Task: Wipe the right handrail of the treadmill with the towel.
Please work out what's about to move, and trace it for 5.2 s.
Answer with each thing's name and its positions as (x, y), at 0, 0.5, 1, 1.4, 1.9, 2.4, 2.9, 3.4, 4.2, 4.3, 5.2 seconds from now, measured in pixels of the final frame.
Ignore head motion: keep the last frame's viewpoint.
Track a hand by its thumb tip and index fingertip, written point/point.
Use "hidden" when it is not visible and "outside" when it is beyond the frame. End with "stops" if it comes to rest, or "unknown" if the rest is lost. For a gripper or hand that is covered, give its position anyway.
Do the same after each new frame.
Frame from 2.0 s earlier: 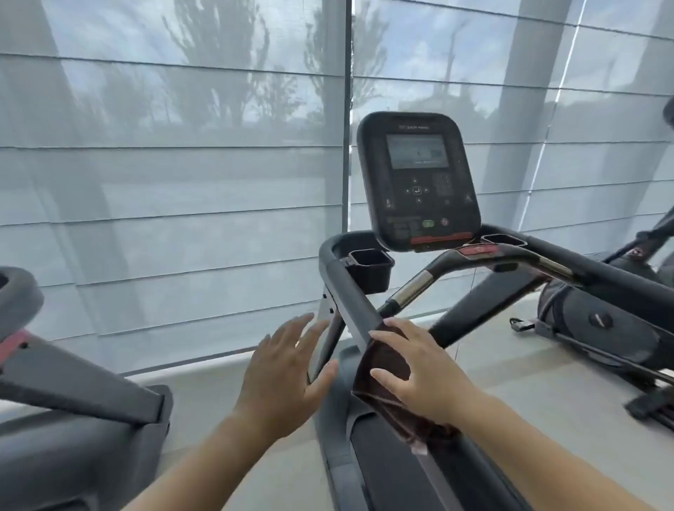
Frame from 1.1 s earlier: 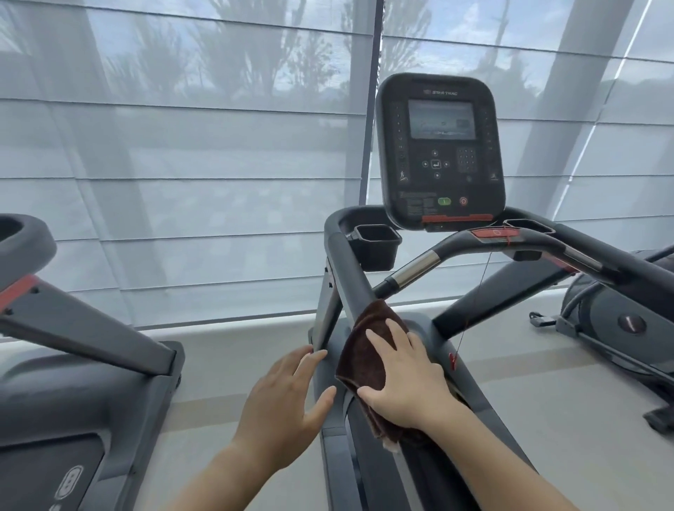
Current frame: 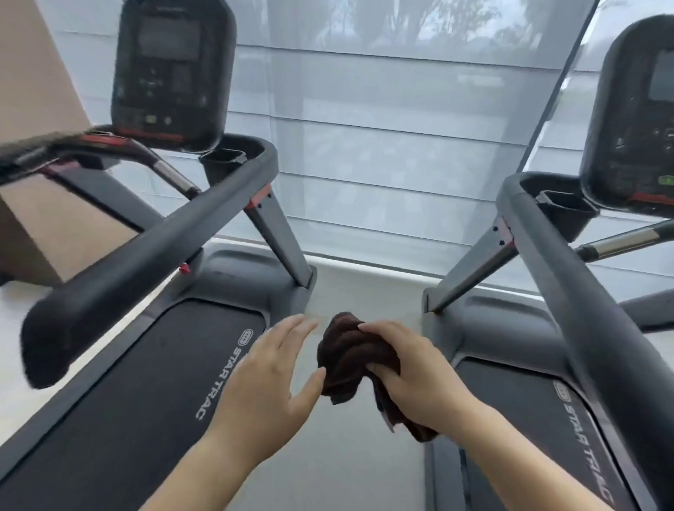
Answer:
dark brown towel: (360, 363) (99, 404) (93, 282) (100, 253) (130, 232) (105, 243) (149, 229) (177, 214) (211, 187) (217, 181) (109, 261)
left hand: (324, 366)/(320, 313) (18, 419)/(12, 353) (23, 299)/(20, 258) (47, 278)/(50, 249) (66, 260)/(85, 235) (27, 199)/(63, 189) (125, 199)/(150, 195) (189, 183)/(209, 179) (188, 181)/(208, 184) (188, 181)/(205, 184) (152, 217)/(177, 222)
right hand: (370, 355)/(353, 324) (131, 391)/(74, 355) (109, 274)/(92, 249) (100, 261)/(100, 231) (125, 234)/(136, 216) (80, 247)/(119, 234) (133, 234)/(160, 220) (158, 221)/(181, 209) (202, 189)/(219, 183) (210, 181)/(226, 176) (100, 266)/(113, 256)

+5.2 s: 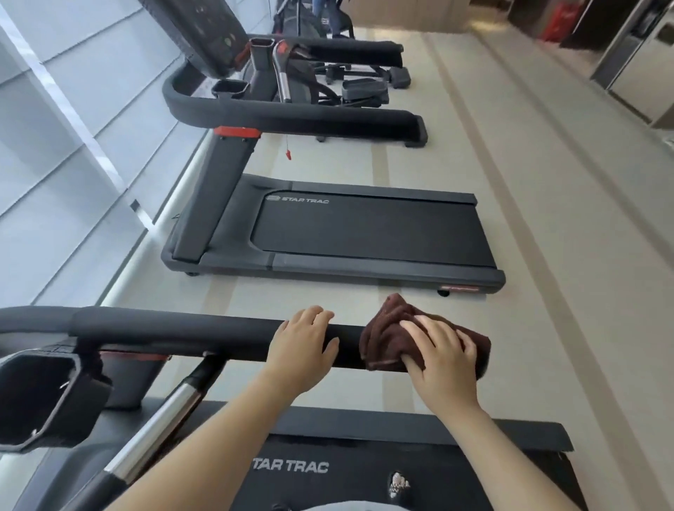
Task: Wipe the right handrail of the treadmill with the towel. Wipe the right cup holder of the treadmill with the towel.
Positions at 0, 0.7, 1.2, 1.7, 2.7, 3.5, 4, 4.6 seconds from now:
dark brown towel: (405, 337) (342, 338) (248, 333) (211, 329) (133, 322) (24, 366) (30, 369) outside
left hand: (336, 334)/(332, 309) (274, 364)/(261, 340) (172, 394)/(161, 377) (154, 390)/(142, 380) (105, 411)/(103, 406) outside outside outside
right hand: (404, 359)/(407, 326) (340, 366)/(334, 332) (219, 350)/(231, 305) (195, 347)/(200, 312) (114, 342)/(112, 306) (14, 386)/outside (19, 384)/outside outside

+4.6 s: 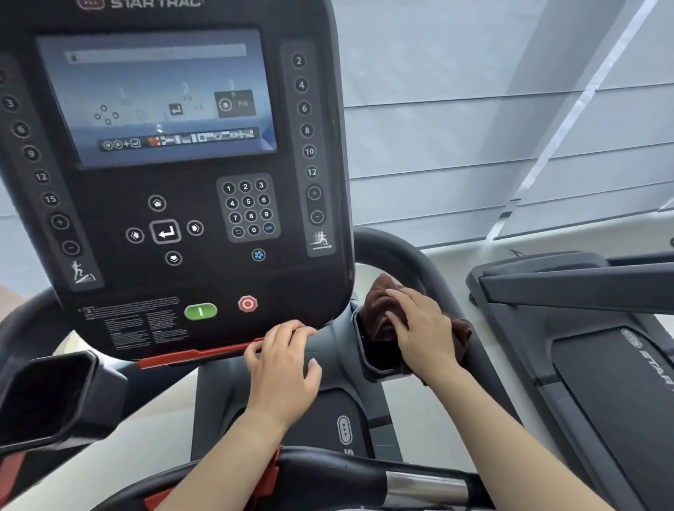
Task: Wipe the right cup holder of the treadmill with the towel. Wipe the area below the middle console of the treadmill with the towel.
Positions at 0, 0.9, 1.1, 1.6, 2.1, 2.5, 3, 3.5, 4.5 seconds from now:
dark brown towel: (400, 317) (383, 345) (394, 352) (419, 352) (377, 326) (377, 340) (404, 361) (432, 364) (395, 477)
left hand: (311, 362)/(314, 335) (317, 366)/(315, 332) (316, 368)/(316, 333) (332, 381)/(328, 353) (302, 368)/(292, 333) (311, 371)/(301, 332) (314, 373)/(307, 334) (319, 391)/(312, 352) (267, 458)/(264, 461)
right hand: (390, 312)/(387, 291) (360, 349)/(358, 330) (375, 382)/(370, 358) (407, 375)/(402, 349) (364, 318)/(357, 299) (365, 338)/(355, 324) (397, 361)/(383, 342) (430, 362)/(419, 343) (388, 477)/(394, 433)

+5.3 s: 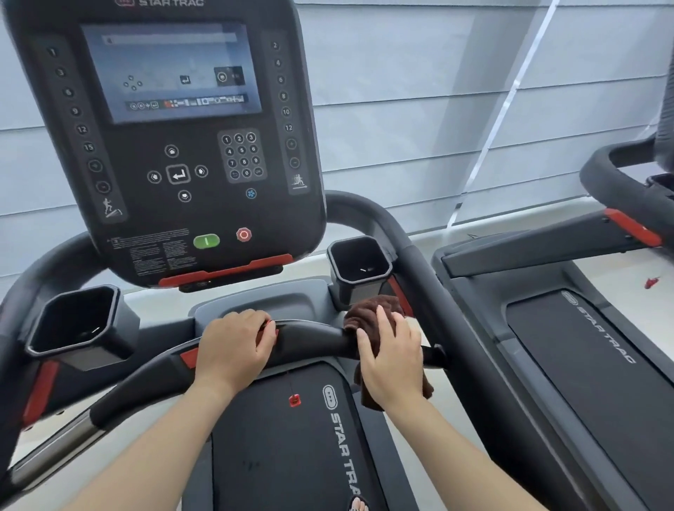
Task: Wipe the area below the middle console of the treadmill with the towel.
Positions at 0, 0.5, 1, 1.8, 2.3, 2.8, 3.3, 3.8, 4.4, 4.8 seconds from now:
dark brown towel: (379, 337) (359, 338) (320, 342) (253, 346) (250, 345) (137, 385) (69, 430) (45, 442) (43, 453) (37, 445)
left hand: (269, 321)/(268, 330) (269, 320)/(266, 328) (255, 319)/(251, 337) (194, 335)/(193, 355) (175, 342)/(167, 370) (36, 421)/(39, 434) outside outside outside outside
right hand: (362, 330)/(378, 307) (336, 337)/(339, 305) (307, 324)/(307, 306) (222, 330)/(230, 312) (238, 323)/(241, 312) (89, 390)/(96, 380) (12, 466)/(31, 424) (8, 493)/(20, 422) (12, 486)/(33, 426) (4, 450)/(25, 400)

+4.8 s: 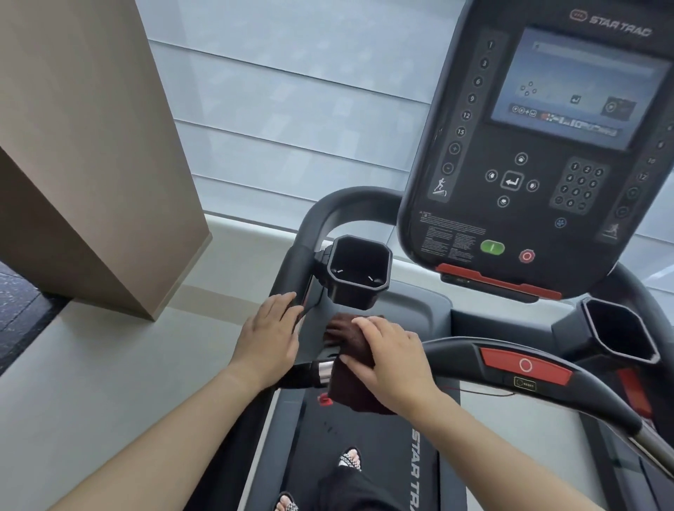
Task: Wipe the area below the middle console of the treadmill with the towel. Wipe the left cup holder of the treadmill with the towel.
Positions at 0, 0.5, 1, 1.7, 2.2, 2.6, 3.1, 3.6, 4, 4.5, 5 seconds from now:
dark brown towel: (360, 362) (368, 246) (347, 247) (375, 256) (350, 278) (345, 252) (380, 263) (369, 270) (371, 275) (364, 260) (355, 252)
left hand: (294, 331)/(301, 303) (308, 269)/(304, 242) (309, 247)/(302, 228) (309, 248)/(303, 229) (308, 249)/(301, 230) stops
right hand: (342, 354)/(351, 320) (363, 238)/(376, 213) (336, 239)/(340, 219) (371, 251)/(372, 228) (341, 271)/(346, 247) (329, 239)/(335, 218) (372, 260)/(376, 236) (364, 263)/(376, 243) (365, 265)/(383, 250) (359, 251)/(369, 234) (350, 233)/(348, 224)

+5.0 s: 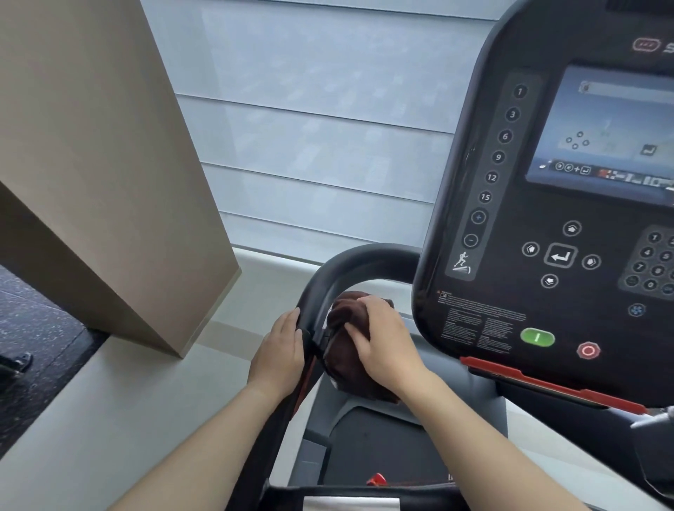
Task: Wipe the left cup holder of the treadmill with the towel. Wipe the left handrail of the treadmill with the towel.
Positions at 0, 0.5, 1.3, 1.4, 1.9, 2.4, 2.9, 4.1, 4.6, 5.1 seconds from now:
dark brown towel: (354, 343) (352, 344) (227, 495) outside outside outside outside outside outside outside
left hand: (298, 330)/(298, 308) (293, 340)/(288, 318) outside outside outside outside outside outside outside outside
right hand: (348, 321)/(346, 307) (345, 323)/(346, 308) (209, 480)/(227, 439) (199, 507)/(219, 460) outside outside outside outside outside outside

